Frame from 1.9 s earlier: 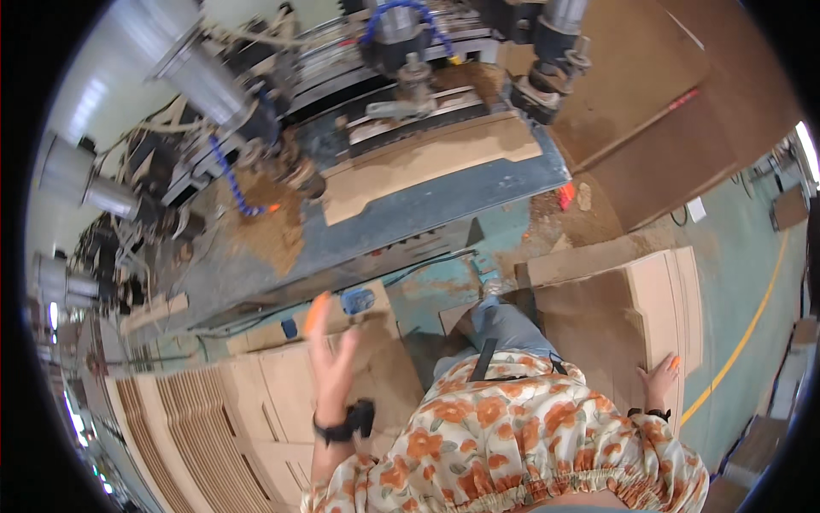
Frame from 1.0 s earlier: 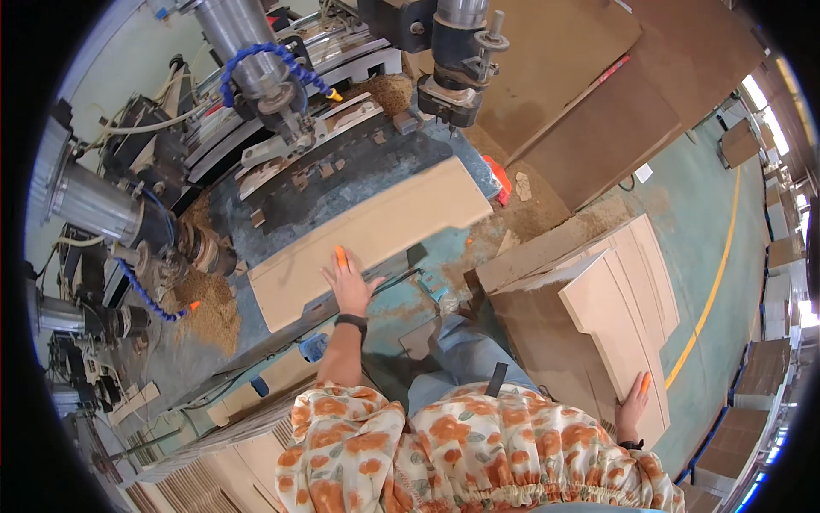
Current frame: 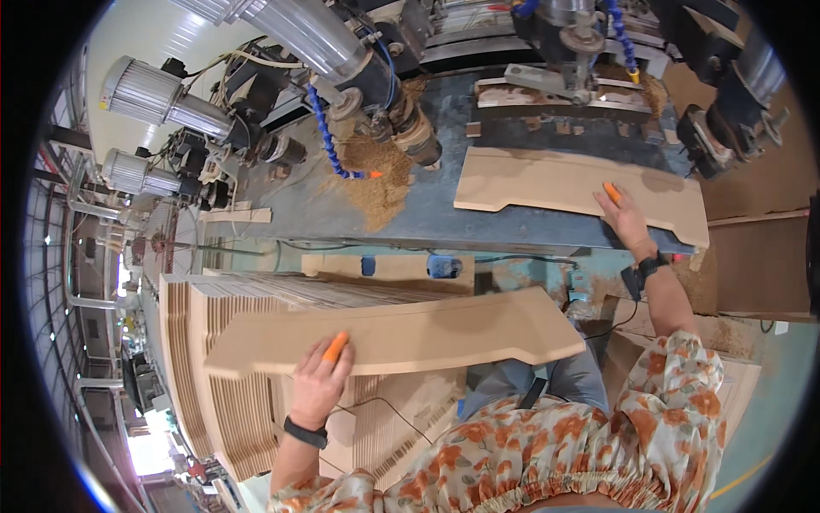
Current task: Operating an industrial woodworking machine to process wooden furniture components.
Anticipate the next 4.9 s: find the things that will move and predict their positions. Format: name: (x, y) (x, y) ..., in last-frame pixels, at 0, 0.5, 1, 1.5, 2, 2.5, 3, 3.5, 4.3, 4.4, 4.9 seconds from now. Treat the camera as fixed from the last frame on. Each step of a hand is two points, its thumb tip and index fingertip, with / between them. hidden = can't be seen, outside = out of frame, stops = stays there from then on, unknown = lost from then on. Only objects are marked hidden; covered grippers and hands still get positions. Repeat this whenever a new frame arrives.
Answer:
notched MDF panel: (395, 335) (244, 363) (197, 361) (189, 360) (189, 360) (189, 360) (189, 360) (189, 360) hidden hidden hidden
notched MDF panel: (583, 190) (559, 176) (556, 168) (556, 168) (563, 167) (553, 222) (461, 317) (328, 334) (195, 369) (190, 353) (187, 335)
notched MDF panel: hidden hidden hidden (700, 421) (688, 445) (717, 398) (595, 205) (548, 168) (561, 160) stops
left hand: (344, 370)/(349, 352) (232, 450)/(219, 431) (216, 416)/(201, 409) (230, 348)/(210, 339) (552, 196)/(542, 167) (535, 253)/(530, 223) (430, 323)/(445, 310) (267, 394)/(268, 378) (214, 405)/(196, 402) (209, 392)/(191, 393) (466, 262)/(467, 228)
right hand: (610, 210)/(601, 194) (581, 190)/(573, 170) (654, 244)/(658, 210) (665, 454)/(697, 453) (655, 489)/(683, 474) (699, 467)/(711, 459) (624, 228)/(619, 211) (563, 192)/(558, 169) (702, 257)/(714, 236) (744, 319)/(757, 312) (661, 466)/(680, 469)

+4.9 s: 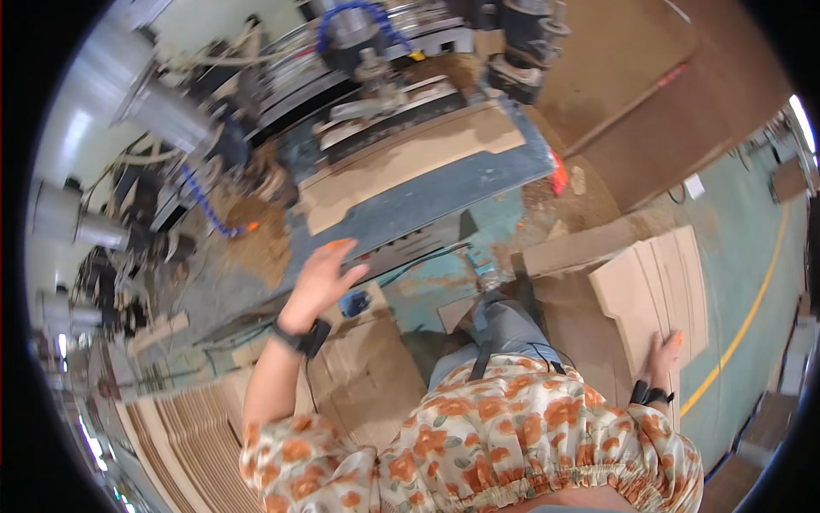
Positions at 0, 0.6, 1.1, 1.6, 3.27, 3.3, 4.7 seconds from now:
notched MDF panel: (410, 160) (420, 185) (374, 304) (249, 411) hidden hidden (149, 470)
notched MDF panel: (634, 321) (651, 263) (444, 176) (404, 170) (393, 169) (395, 175) (267, 428)
notched MDF panel: hidden hidden hidden hidden (649, 360) (653, 352) (397, 187)
left hand: (356, 271)/(345, 244) (434, 223)/(408, 198) (350, 327)/(355, 312) (246, 490)/(235, 477) (393, 198)/(362, 175) (396, 205)/(366, 180) (240, 506)/(232, 494)
right hand: (656, 341)/(676, 331) (677, 325)/(678, 306) (472, 180)/(459, 170) (425, 177)/(410, 159) (647, 408)/(659, 385) (651, 400)/(662, 378) (423, 206)/(409, 183)

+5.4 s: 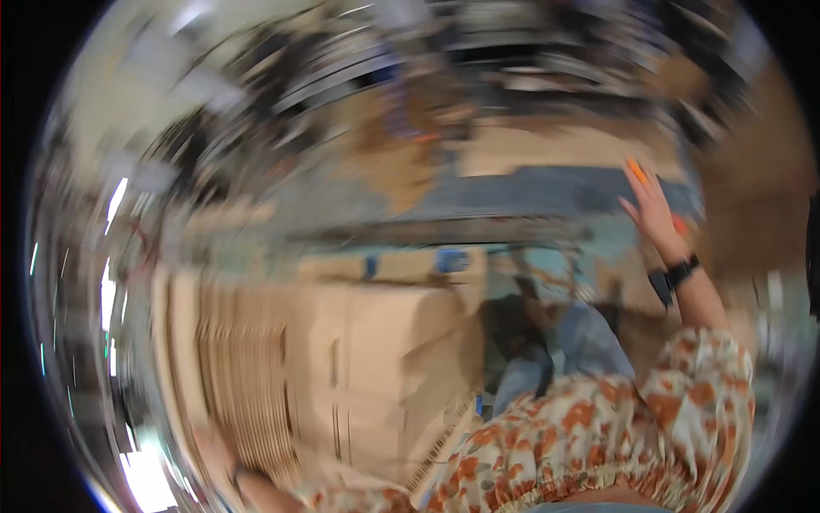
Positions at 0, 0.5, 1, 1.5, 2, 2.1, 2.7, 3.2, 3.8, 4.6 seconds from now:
notched MDF panel: (187, 372) hidden hidden hidden hidden hidden hidden hidden (684, 504) (684, 504)
left hand: (204, 398)/(189, 387) (366, 299)/(345, 268) (683, 404)/(701, 397) (709, 377)/(725, 367) (718, 372)/(728, 361) (724, 366)/(733, 363) (721, 472)/(728, 475) (756, 387)/(765, 374) (706, 377)/(713, 356) (728, 456)/(722, 456)
right hand: (628, 198)/(631, 166) (746, 403)/(764, 401) (661, 459)/(668, 468) (582, 474)/(583, 477) (524, 512)/(519, 507) outside outside (699, 485)/(699, 480) unknown

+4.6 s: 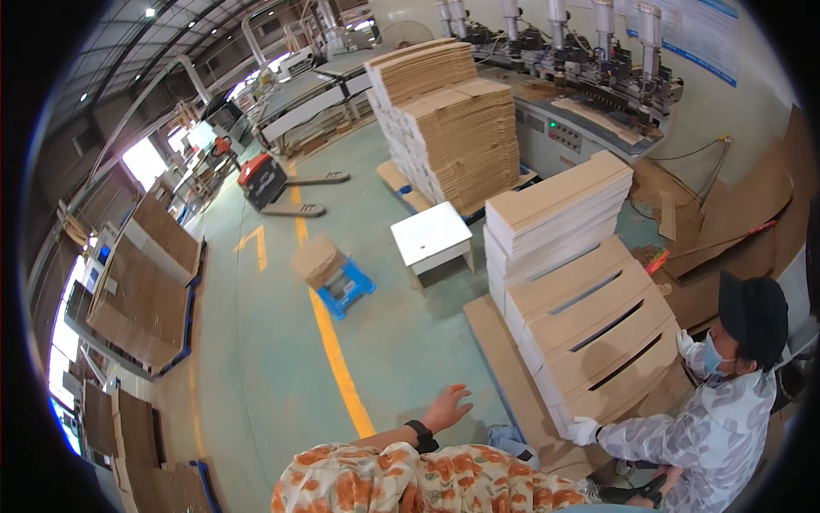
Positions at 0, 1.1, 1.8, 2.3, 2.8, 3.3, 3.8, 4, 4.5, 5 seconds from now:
small bundle of MDF panels: (628, 389) (628, 389) (628, 389) (628, 389) (628, 389) (628, 389) (628, 389) (594, 429) (573, 432) (566, 462)
left hand: (467, 407)/(466, 395) outside/(595, 502) outside (351, 463)/(312, 458) (286, 417)/(256, 425) (412, 453)/(413, 451) (463, 476)/(450, 476) (505, 459)/(506, 458) (475, 453)/(479, 459) (465, 477)/(470, 480)
right hand: (573, 420)/(570, 427) (579, 505)/(571, 501) outside (620, 494)/(614, 497) (656, 500)/(654, 499) (650, 385)/(664, 345) (652, 406)/(666, 397) (676, 393)/(676, 395) (653, 411)/(651, 416) (660, 441)/(648, 447)

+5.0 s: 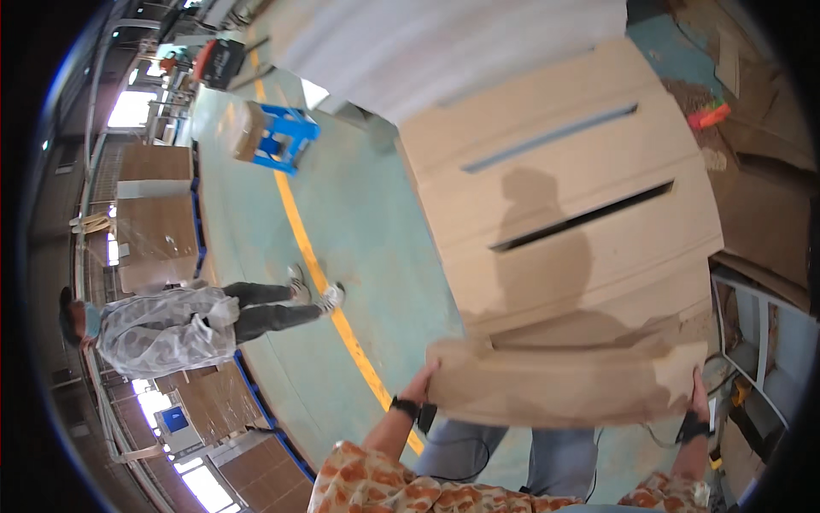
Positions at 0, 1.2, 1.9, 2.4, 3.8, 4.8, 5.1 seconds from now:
small bundle of MDF panels: (564, 382) (101, 377) (144, 410) (580, 194) (612, 93) stops
left hand: (439, 360)/(452, 359) (208, 282)/(250, 278) (195, 283)/(246, 273) (210, 238)/(278, 229) (360, 377)/(356, 376) (279, 321)/(286, 317) (243, 247)/(250, 249)

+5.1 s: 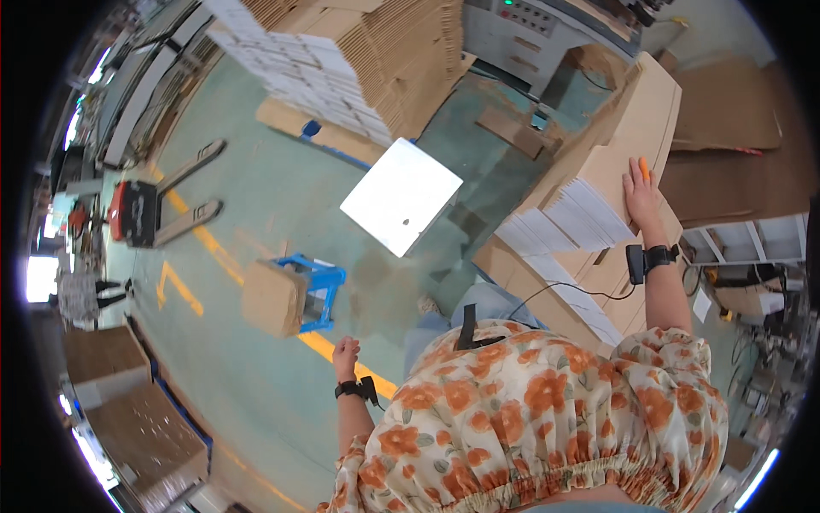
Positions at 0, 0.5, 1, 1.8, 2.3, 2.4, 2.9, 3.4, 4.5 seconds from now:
left hand: (355, 340)/(357, 341) (380, 270)/(376, 273) (463, 121)/(453, 124) outside (207, 11)/(203, 22) (210, 7)/(203, 21) (209, 16)/(206, 25) outside (564, 9)/(561, 6)
right hand: (625, 177)/(632, 161) (623, 192)/(636, 172) (625, 197)/(639, 178) outside outside outside outside outside (610, 156)/(647, 154)

